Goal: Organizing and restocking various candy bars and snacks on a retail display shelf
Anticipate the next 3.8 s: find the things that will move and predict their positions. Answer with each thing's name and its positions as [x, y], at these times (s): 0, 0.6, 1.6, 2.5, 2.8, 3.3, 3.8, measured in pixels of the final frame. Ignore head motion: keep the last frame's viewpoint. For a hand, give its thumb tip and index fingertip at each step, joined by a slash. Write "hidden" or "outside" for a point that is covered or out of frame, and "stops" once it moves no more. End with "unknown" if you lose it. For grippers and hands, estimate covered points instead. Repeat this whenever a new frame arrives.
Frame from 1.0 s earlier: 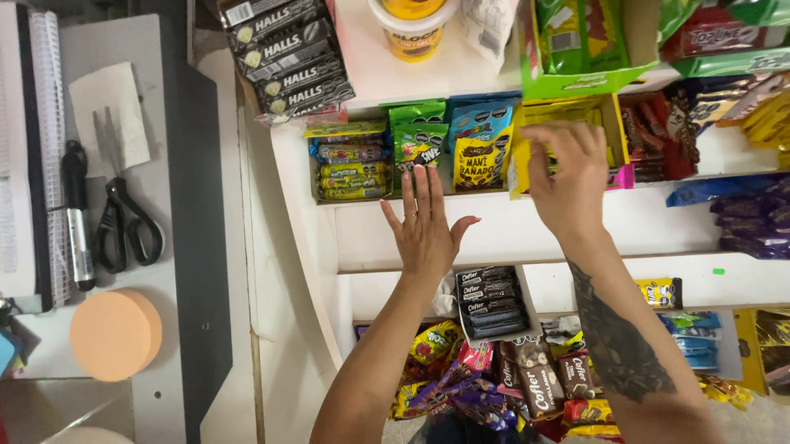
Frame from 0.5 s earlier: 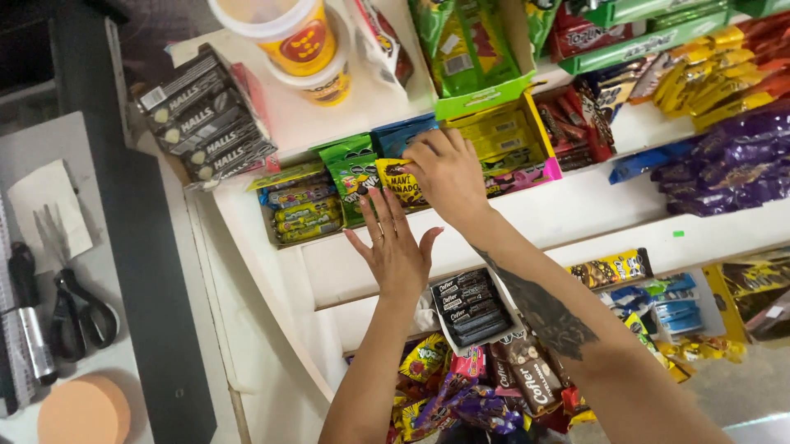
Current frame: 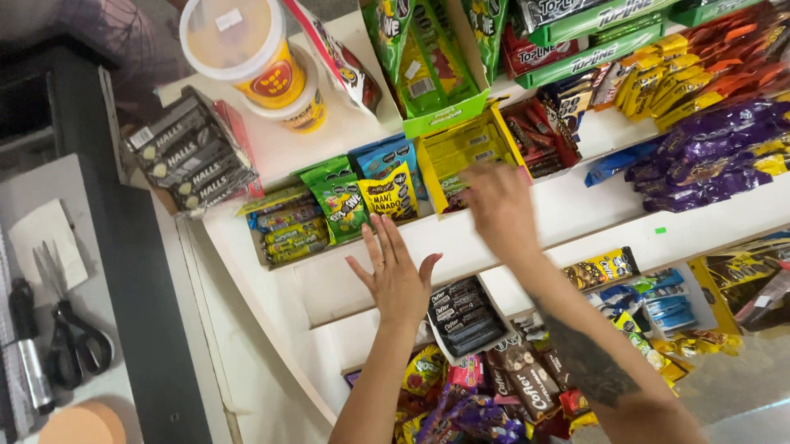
white box of black Cofler bars: [467, 317] [467, 317] [467, 317] [467, 317] [465, 325] [459, 315] [476, 345]
left hand: [440, 252]/[388, 218] [458, 221]/[441, 192] [465, 216]/[459, 203] [442, 358]/[433, 332] [432, 351]/[427, 317] [449, 348]/[440, 352] [447, 385]/[443, 377]
right hand: [462, 193]/[461, 185] [500, 174]/[487, 178] [531, 213]/[523, 205] [496, 360]/[490, 357] [501, 380]/[495, 376] [499, 334]/[499, 316] [517, 360]/[520, 350]

